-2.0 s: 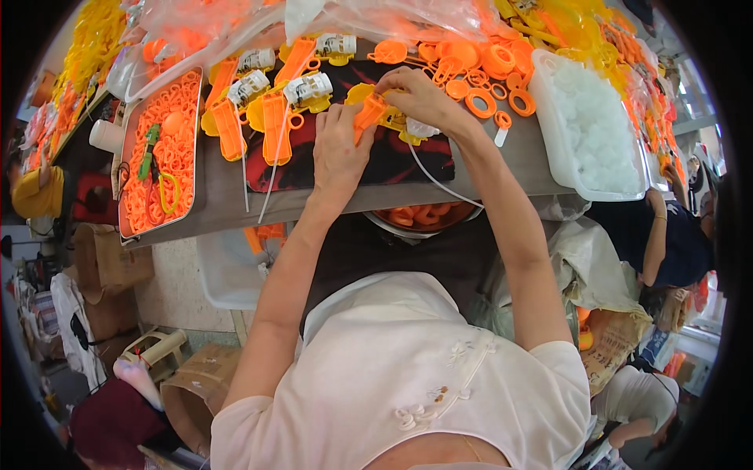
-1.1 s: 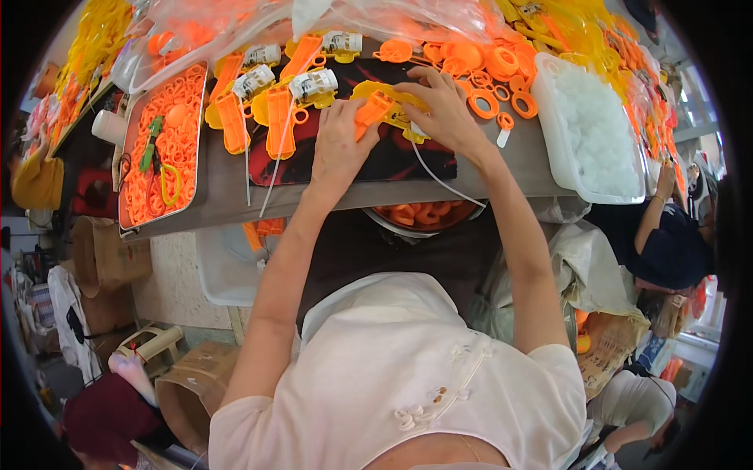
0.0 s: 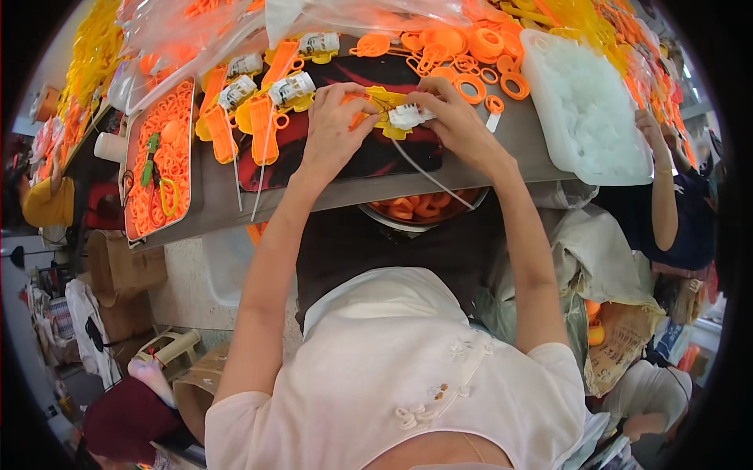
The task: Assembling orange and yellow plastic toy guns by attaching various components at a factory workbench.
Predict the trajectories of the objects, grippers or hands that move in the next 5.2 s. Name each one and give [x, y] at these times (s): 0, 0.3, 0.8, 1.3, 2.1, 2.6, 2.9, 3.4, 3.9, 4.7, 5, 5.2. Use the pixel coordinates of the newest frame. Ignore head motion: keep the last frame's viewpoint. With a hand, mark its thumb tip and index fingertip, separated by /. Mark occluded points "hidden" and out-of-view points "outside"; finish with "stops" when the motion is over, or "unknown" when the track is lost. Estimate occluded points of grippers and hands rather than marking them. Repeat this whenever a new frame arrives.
yellow toy gun shell with orange grip: [376, 106] [374, 107] [385, 118] [373, 120] [380, 116] [372, 109] [371, 110] [365, 114] [364, 122] [360, 114] stops
white motor unit with tube: [408, 115] [401, 100] [398, 88] [377, 84] [388, 86] [375, 78] [388, 83] [389, 84] [388, 113] [385, 109] stops
small orange trigger ring: [494, 105] [494, 105] [494, 105] [494, 105] [494, 105] [494, 105] [494, 105] [494, 105] [494, 105] [436, 134] [414, 149] [405, 151]
left hand: [373, 120]/[371, 110] [370, 121]/[372, 113] [388, 106]/[392, 70] [381, 105]/[379, 81] [385, 105]/[382, 77] [367, 97]/[373, 68] [373, 97]/[386, 71] [376, 97]/[383, 69] [382, 124]/[385, 105] [359, 133]/[350, 118] [361, 118]/[352, 109] [363, 120]/[352, 111]
right hand: [428, 121]/[409, 100] [409, 104]/[413, 97] [409, 100]/[420, 95] [390, 128]/[386, 120] [413, 121]/[414, 96] [394, 126]/[407, 68] [388, 124]/[407, 67] [381, 118]/[407, 63] [440, 128]/[446, 98] [440, 132]/[442, 131] [413, 155]/[416, 144] [404, 163]/[406, 148]

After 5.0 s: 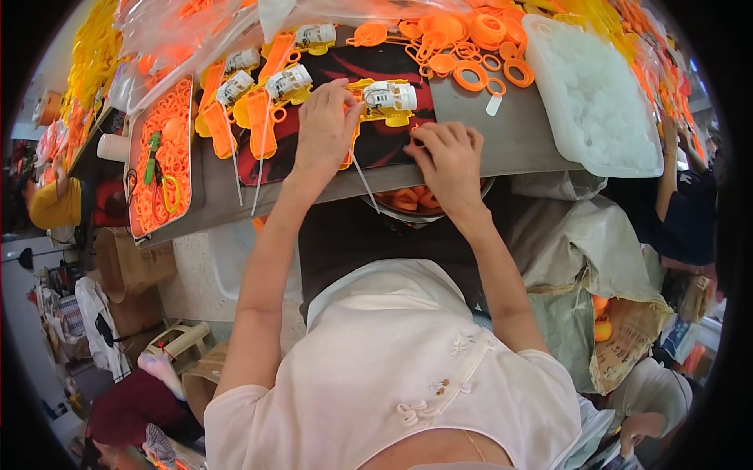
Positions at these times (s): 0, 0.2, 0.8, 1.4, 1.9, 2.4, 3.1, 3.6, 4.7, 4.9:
yellow toy gun shell with orange grip: [362, 103] [363, 105] [360, 99] [355, 106] [343, 99] [360, 99] [352, 46] stops
white motor unit with tube: [389, 96] [390, 97] [392, 95] [375, 97] [374, 95] [377, 96] [381, 31] [390, 28] stops
small orange trigger ring: [415, 139] [405, 142] [367, 122] [355, 127] [359, 128] [363, 129] [370, 52] stops
left hand: [360, 108]/[351, 99] [363, 111]/[351, 102] [365, 109]/[353, 103] [358, 103]/[351, 91] [368, 131]/[372, 116] [359, 114]/[369, 97] [287, 125]/[289, 101] [351, 170]/[345, 144] [364, 183]/[356, 155] [362, 182]/[352, 155]
right hand: [415, 145]/[418, 134] [405, 154]/[406, 138] [381, 137]/[373, 122] [388, 114]/[383, 85] [384, 111]/[379, 87] [384, 113]/[381, 86] [385, 50]/[373, 28] outside outside outside

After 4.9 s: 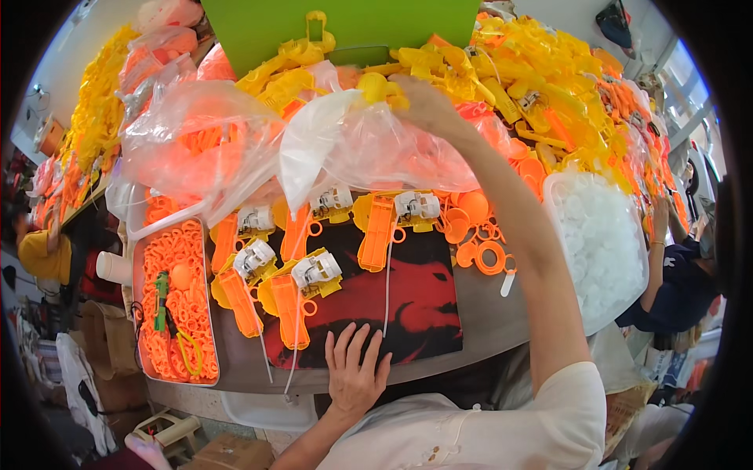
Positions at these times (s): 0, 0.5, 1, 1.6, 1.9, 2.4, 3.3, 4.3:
yellow toy gun half shell: [381, 89] [378, 76] [457, 67] [430, 289] [399, 289] [372, 287] [369, 318] [382, 287]
white motor unit with tube: hidden [289, 393] [289, 393] [289, 393] [289, 393] [274, 391] [330, 433] [434, 367]
left hand: [386, 356]/[377, 335] [390, 351]/[385, 331] [390, 353]/[385, 334] [391, 348]/[381, 326] [387, 331]/[380, 313] [292, 382]/[278, 381] [328, 430]/[327, 419] [374, 291]/[358, 257]
right hand: [402, 110]/[393, 85] [401, 82]/[393, 69] [478, 73]/[474, 68] [473, 301]/[479, 272] [430, 307]/[432, 282] [409, 303]/[410, 276] [329, 424]/[315, 418] [412, 301]/[412, 298]

